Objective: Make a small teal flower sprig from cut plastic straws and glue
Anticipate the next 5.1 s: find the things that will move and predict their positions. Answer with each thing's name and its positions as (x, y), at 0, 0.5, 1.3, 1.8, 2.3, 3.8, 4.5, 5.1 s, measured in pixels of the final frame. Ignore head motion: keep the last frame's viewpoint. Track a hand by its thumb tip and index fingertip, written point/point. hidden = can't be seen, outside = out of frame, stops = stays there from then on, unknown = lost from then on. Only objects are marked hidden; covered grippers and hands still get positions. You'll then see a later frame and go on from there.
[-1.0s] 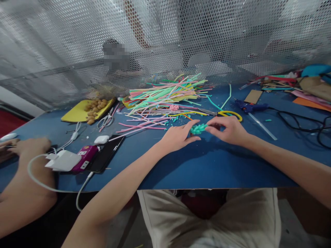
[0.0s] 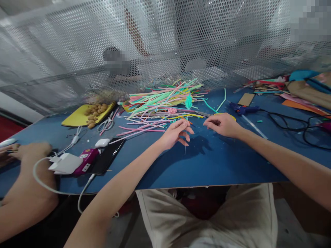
teal flower sprig: (189, 103) (209, 97) (225, 80) (220, 96) (230, 92) (215, 97) stops
left hand: (189, 123)/(189, 126) (206, 143)/(207, 142) (194, 141)/(198, 134) stops
right hand: (205, 125)/(204, 127) (206, 120)/(203, 124) (230, 98)/(230, 99) (237, 106)/(238, 107) (236, 103)/(239, 106) (207, 111)/(209, 112) (213, 99)/(214, 99) (226, 72)/(226, 72)

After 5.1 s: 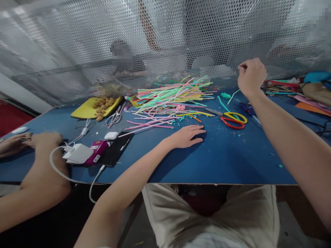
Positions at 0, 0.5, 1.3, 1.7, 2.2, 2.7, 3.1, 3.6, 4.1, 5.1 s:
thin wire stem: hidden hidden hidden hidden (217, 90) hidden hidden hidden hidden (216, 73)
long pink pipe cleaner: hidden hidden hidden hidden (149, 125) (148, 125) (147, 126) (158, 122) (166, 119) (214, 68)
left hand: (202, 141)/(207, 133) (202, 141)/(206, 133) (208, 133)/(211, 120) (194, 118)/(219, 132) (193, 127)/(192, 127) (164, 128)/(161, 129) (173, 116)/(173, 116) (194, 124)/(195, 123) (197, 128)/(198, 128) (163, 117)/(164, 117)

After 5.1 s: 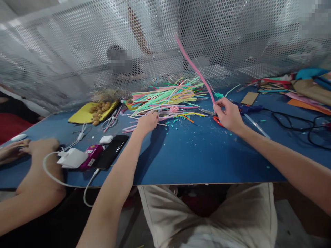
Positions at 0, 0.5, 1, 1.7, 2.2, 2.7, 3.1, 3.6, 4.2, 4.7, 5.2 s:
thin wire stem: (204, 74) hidden hidden hidden hidden hidden hidden hidden (167, 166) (168, 156) (173, 145)
long pink pipe cleaner: (198, 71) (190, 76) (169, 96) (166, 99) (139, 99) (139, 88) (118, 88) (129, 101) (217, 103) (228, 96) (219, 103)
left hand: (157, 119)/(158, 119) (177, 120)/(179, 118) (191, 132)/(194, 128) (190, 120)/(194, 116) (172, 108)/(179, 106) (170, 108)/(176, 107) (155, 101)/(160, 100) (140, 98)/(143, 98) (195, 128)/(199, 134) (188, 118)/(191, 122) (175, 109)/(179, 107)
right hand: (214, 107)/(215, 108) (205, 116)/(205, 118) (198, 126)/(199, 128) (197, 125)/(198, 128) (199, 122)/(196, 128) (198, 125)/(195, 131) (200, 123)/(198, 124) (211, 111)/(211, 111) (204, 114)/(199, 111) (218, 100)/(213, 103) (214, 104)/(216, 105)

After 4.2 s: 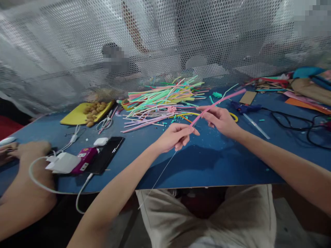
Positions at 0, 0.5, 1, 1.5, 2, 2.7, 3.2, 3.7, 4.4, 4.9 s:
thin wire stem: (164, 169) (166, 159) (171, 147) (168, 142) (181, 136) (195, 129) (193, 137) (194, 139) (167, 142) (168, 142)
long pink pipe cleaner: (216, 103) (227, 95) (218, 103) (215, 110) (214, 126) stops
blue hot glue gun: (245, 107) (245, 107) (245, 107) (245, 107) (245, 107) (245, 107) (239, 105) (249, 75) (207, 121) (207, 126)
left hand: (194, 129)/(197, 135) (187, 119)/(189, 123) (172, 109)/(177, 108) (171, 107)/(172, 105) (158, 110)/(158, 111) (188, 132)/(191, 135) (190, 140)/(191, 142) (191, 143)/(191, 145) (187, 140)/(189, 143) (188, 142)/(187, 145)
right hand: (203, 115)/(197, 111) (217, 100)/(212, 103) (213, 104)/(215, 105) (206, 114)/(206, 114) (212, 146)/(206, 154) (246, 100)/(243, 99) (254, 111)/(247, 107) (262, 84)/(260, 88) (220, 131)/(219, 138) (220, 131)/(220, 142)

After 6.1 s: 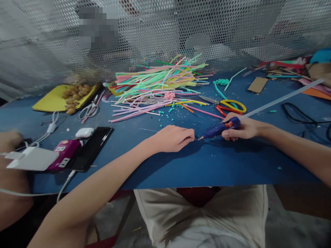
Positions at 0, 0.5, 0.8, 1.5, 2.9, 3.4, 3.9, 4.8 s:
long pink pipe cleaner: (220, 118) (220, 118) (220, 118) (220, 118) (220, 118) (220, 118) (220, 118) (215, 126)
blue hot glue gun: (223, 128) (223, 128) (224, 128) (224, 128) (260, 86) (270, 89) (273, 89) (285, 88)
left hand: (190, 139)/(190, 141) (191, 140)/(190, 141) (191, 140)/(190, 141) (191, 140)/(190, 141) (188, 131)/(188, 133) (186, 124)/(185, 126) (183, 120)/(182, 122) (178, 110)/(178, 110)
right hand: (221, 138)/(228, 140) (222, 138)/(230, 140) (222, 138)/(230, 140) (222, 137)/(231, 140) (252, 89)/(243, 104) (274, 91)/(277, 88) (236, 110)/(245, 107) (243, 137)/(228, 130)

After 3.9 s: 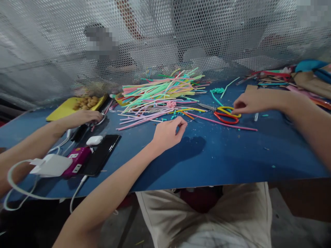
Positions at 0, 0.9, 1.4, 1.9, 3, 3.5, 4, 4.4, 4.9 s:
long pink pipe cleaner: (221, 123) (213, 131) (228, 123) (248, 113) (205, 177) (211, 177) (209, 177) (207, 177) (211, 177)
left hand: (185, 126)/(183, 128) (180, 118)/(180, 117) (178, 117)/(178, 116) (179, 118)/(180, 117) (183, 123)/(185, 124) (184, 124)/(186, 123) (186, 123)/(190, 120) stops
right hand: (232, 115)/(240, 113) (237, 139)/(225, 133) unknown

